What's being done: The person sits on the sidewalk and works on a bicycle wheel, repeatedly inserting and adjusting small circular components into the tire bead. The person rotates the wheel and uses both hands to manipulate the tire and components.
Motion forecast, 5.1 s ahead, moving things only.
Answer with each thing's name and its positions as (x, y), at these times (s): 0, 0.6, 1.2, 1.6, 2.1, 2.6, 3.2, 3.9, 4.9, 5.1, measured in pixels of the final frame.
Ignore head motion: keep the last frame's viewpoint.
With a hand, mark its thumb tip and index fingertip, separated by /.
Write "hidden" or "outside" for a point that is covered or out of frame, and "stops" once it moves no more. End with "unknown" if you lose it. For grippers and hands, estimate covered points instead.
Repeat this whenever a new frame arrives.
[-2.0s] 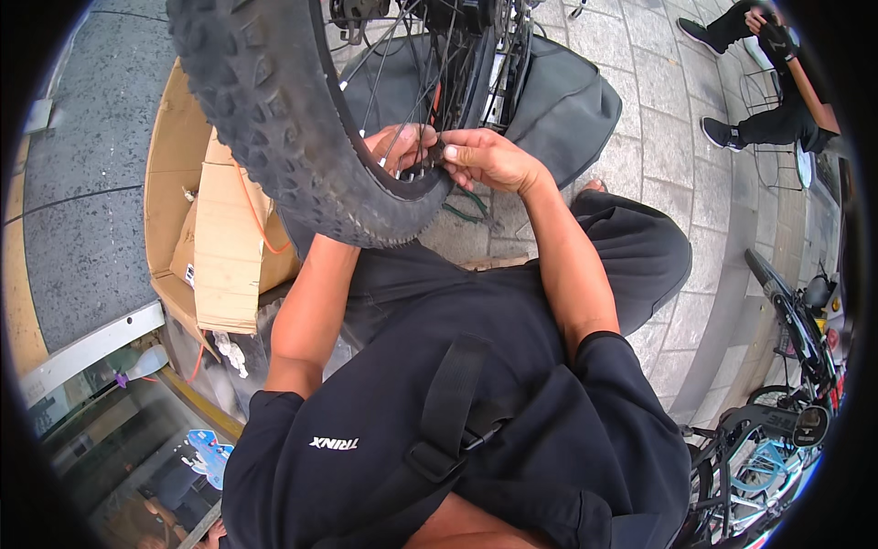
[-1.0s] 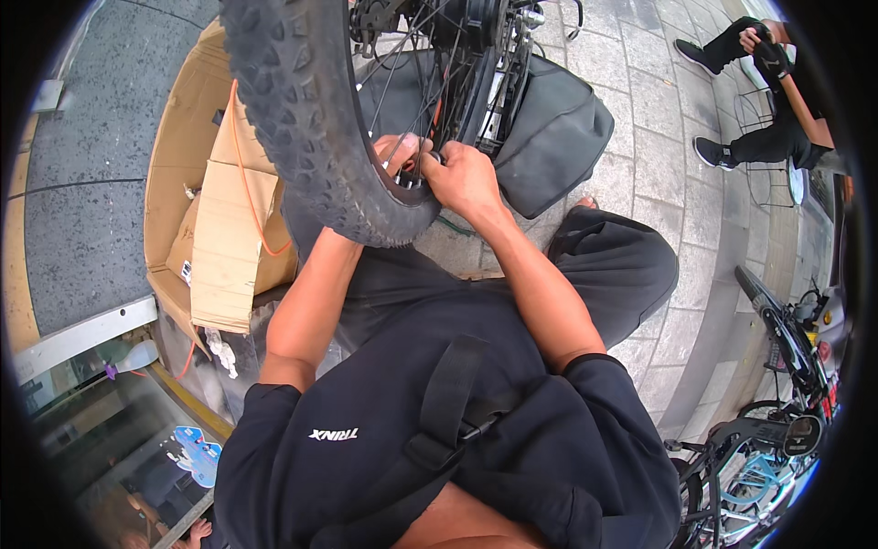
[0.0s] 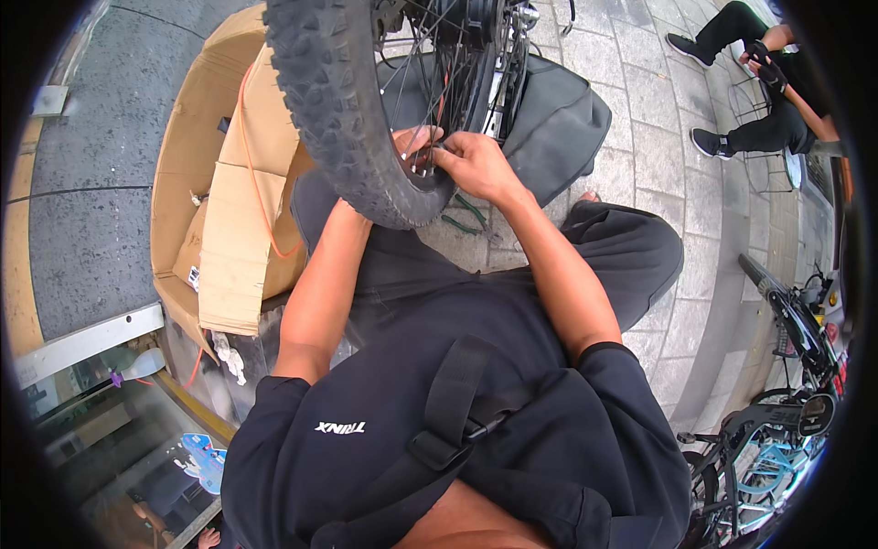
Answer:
bicycle wheel with knobby black tire: (381, 99) (371, 113) (373, 119) (378, 117) (375, 118) (373, 111) (371, 90) (363, 85) (359, 92) (359, 93)
round metal spoke wrench: (427, 155) (428, 154) (428, 158) (427, 156) (426, 159) (431, 162) (424, 162) (434, 171) (429, 166) (423, 164)
left hand: (419, 128)/(434, 136) (421, 127)/(436, 135) (415, 130)/(435, 132) (425, 126)/(442, 129) (427, 133)/(439, 125) (437, 149)/(426, 160) (408, 147)/(427, 145) (435, 162)/(423, 159) (432, 153)/(419, 162) (415, 143)/(430, 154)
right hand: (435, 155)/(449, 163) (438, 152)/(448, 157) (436, 156)/(442, 168) (433, 153)/(454, 162) (432, 155)/(450, 164) (439, 166)/(436, 172) (435, 172)/(426, 179) (441, 176)/(428, 177) (436, 169)/(426, 170) (437, 169)/(427, 173)

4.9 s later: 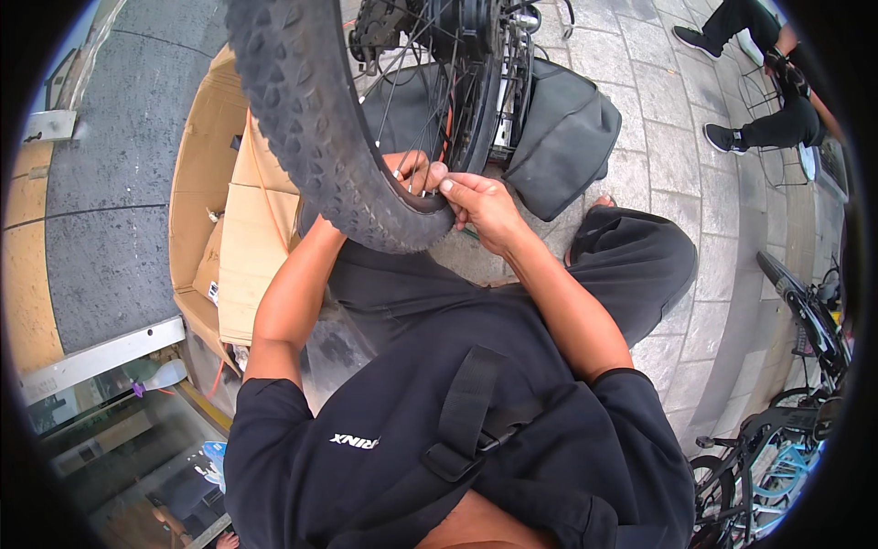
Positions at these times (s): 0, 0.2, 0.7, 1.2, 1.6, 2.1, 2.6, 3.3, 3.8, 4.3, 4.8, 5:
bicycle wheel with knobby black tire: (364, 110) (364, 111) (358, 120) (342, 129) (353, 116) (357, 115) (355, 122) (359, 113) (356, 110) (347, 125) stops
round metal spoke wrench: (438, 181) (431, 179) (431, 184) (441, 185) (438, 176) (434, 179) (437, 179) (437, 178) (442, 179) (423, 170) stops
left hand: (439, 169)/(428, 177) (421, 160)/(438, 169) (419, 170)/(443, 174) (450, 178)/(414, 178) (432, 175)/(407, 184) (420, 175)/(413, 181) (420, 172)/(446, 168) (419, 171)/(437, 163) (429, 133)/(438, 141) (425, 135)/(435, 146) (410, 147)/(418, 156) (418, 152)/(422, 160)
right hand: (445, 184)/(435, 185) (446, 185)/(437, 188) (446, 196)/(437, 193) (451, 194)/(441, 186) (443, 183)/(434, 186) (445, 181)/(438, 193) (454, 187)/(452, 187) (450, 187)/(437, 163) (454, 184)/(447, 168) (438, 165)/(432, 152) (437, 168)/(435, 160) (431, 169)/(435, 163)

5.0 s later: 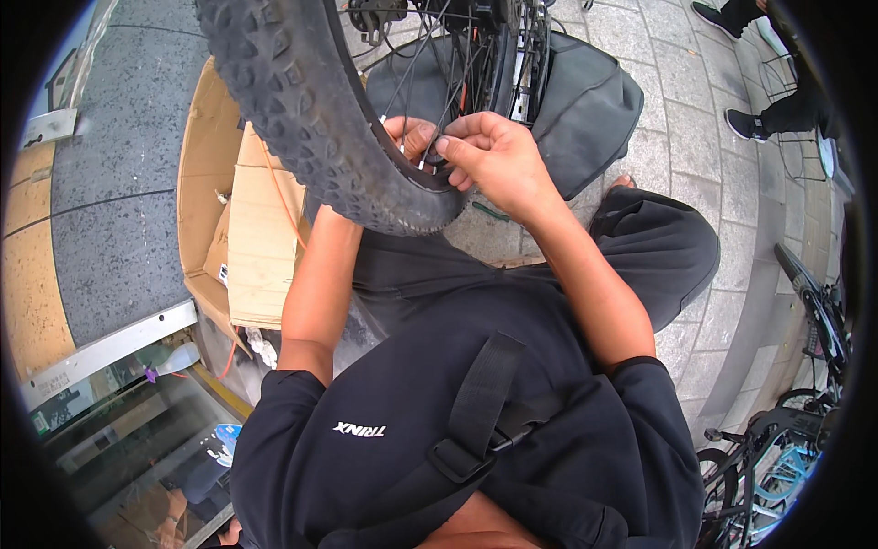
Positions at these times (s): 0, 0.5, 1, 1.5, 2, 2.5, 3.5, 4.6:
bicycle wheel with knobby black tire: (357, 102) (357, 103) (363, 66) (361, 58) (346, 56) (352, 65) (367, 74) (340, 69)
round metal spoke wrench: (435, 151) (435, 151) (445, 160) (438, 157) (430, 162) (442, 169) (439, 158) (432, 161)
left hand: (430, 127)/(434, 136) (430, 134)/(434, 145) (444, 132)/(426, 149) (414, 134)/(454, 145) (434, 146)/(445, 160) (451, 155)/(413, 155) (428, 143)/(434, 158) (433, 156)/(444, 156)
right hand: (444, 145)/(449, 138) (442, 149)/(448, 143) (453, 152)/(452, 155) (450, 164)/(450, 175) (448, 168)/(446, 176) (452, 169)/(442, 172) (453, 163)/(447, 166) (445, 168)/(444, 173)

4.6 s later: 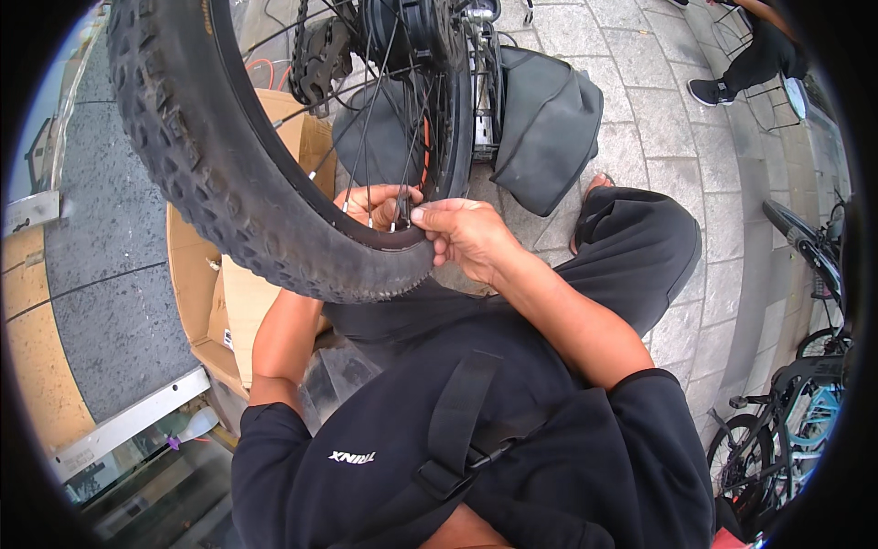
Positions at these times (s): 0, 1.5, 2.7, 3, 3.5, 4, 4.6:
bicycle wheel with knobby black tire: (299, 135) (310, 119) (279, 166) (283, 171) (287, 178) (286, 175) (294, 172)
round metal spoke wrench: (403, 210) (347, 184) (427, 180) stops
left hand: (403, 206)/(415, 202) (344, 175)/(353, 170) (422, 168)/(428, 165) (419, 173)/(426, 169) (414, 174)/(428, 177) stops
right hand: (417, 214)/(418, 218) (402, 227)/(389, 231) (442, 184)/(434, 184) (438, 177)/(434, 184) (433, 189)/(434, 178) (438, 181)/(434, 191) (436, 184)/(436, 192)

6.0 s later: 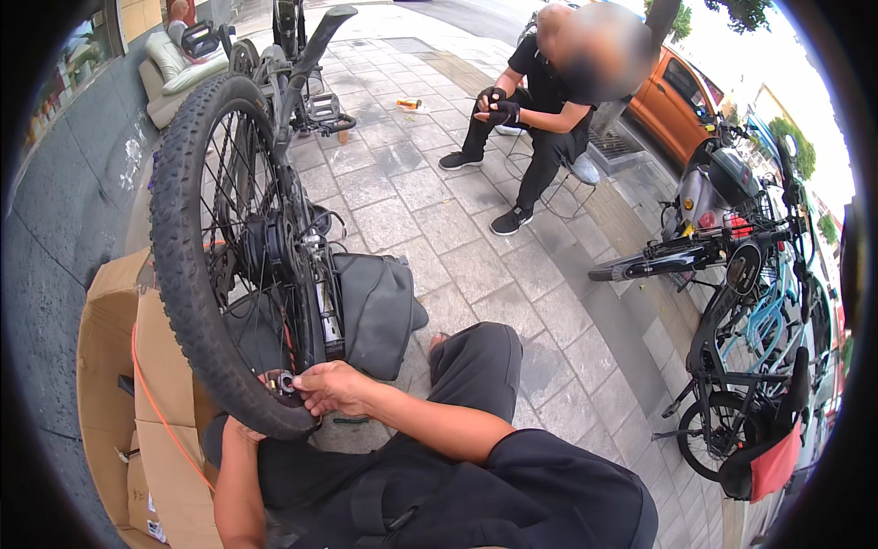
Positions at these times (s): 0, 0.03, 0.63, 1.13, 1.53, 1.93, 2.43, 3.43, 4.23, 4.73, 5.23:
bicycle wheel with knobby black tire: (240, 254) (240, 254) (243, 255) (247, 256) (240, 253) (235, 253) (226, 256) (223, 313) (194, 359) (183, 351) (187, 359)
round metal spoke wrench: (285, 383) (285, 383) (291, 387) (298, 377) (294, 375) (293, 373) (291, 369) (299, 360) (299, 366) (296, 371) (293, 374)
left hand: (254, 374)/(277, 373) (253, 373)/(278, 372) (274, 377)/(296, 376) (303, 376)/(306, 371) (293, 363)/(303, 370) (295, 374)/(295, 375) (303, 362)/(287, 378) (292, 357)/(295, 354) (288, 361)/(295, 369) (290, 364)/(296, 375) (269, 364)/(279, 372)
right hand: (294, 380)/(299, 386) (295, 380)/(300, 386) (301, 383)/(303, 390) (308, 375)/(307, 379) (299, 384)/(304, 388) (302, 380)/(307, 381) (297, 374)/(296, 379) (303, 356)/(308, 368) (305, 361)/(306, 365) (414, 398)/(414, 396) (409, 402)/(417, 406)

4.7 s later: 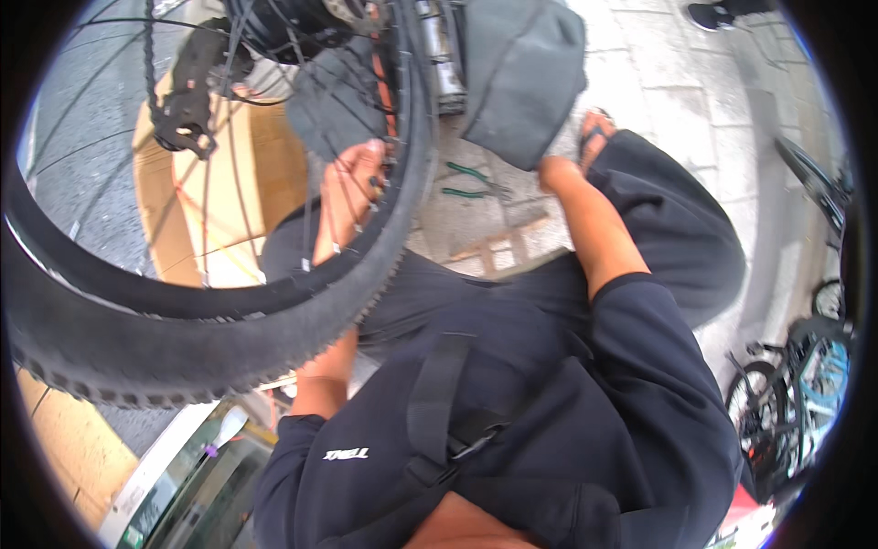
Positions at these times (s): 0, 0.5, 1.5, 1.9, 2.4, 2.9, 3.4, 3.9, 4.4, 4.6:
bicycle wheel with knobby black tire: (219, 172) (217, 191) (238, 47) (169, 57) (195, 38) (242, 28) (254, 21) (294, 12) (243, 23) (295, 15)
left hand: (377, 144)/(389, 153) (345, 150)/(363, 154) (271, 227)/(287, 206) (278, 382)/(245, 268) (300, 377)/(264, 269) (346, 352)/(313, 268) (354, 345)/(333, 270) (389, 322)/(364, 266) (361, 332)/(307, 286) (390, 315)/(364, 276)
right hand: (547, 180)/(547, 176) (538, 177)/(545, 183) outside unknown

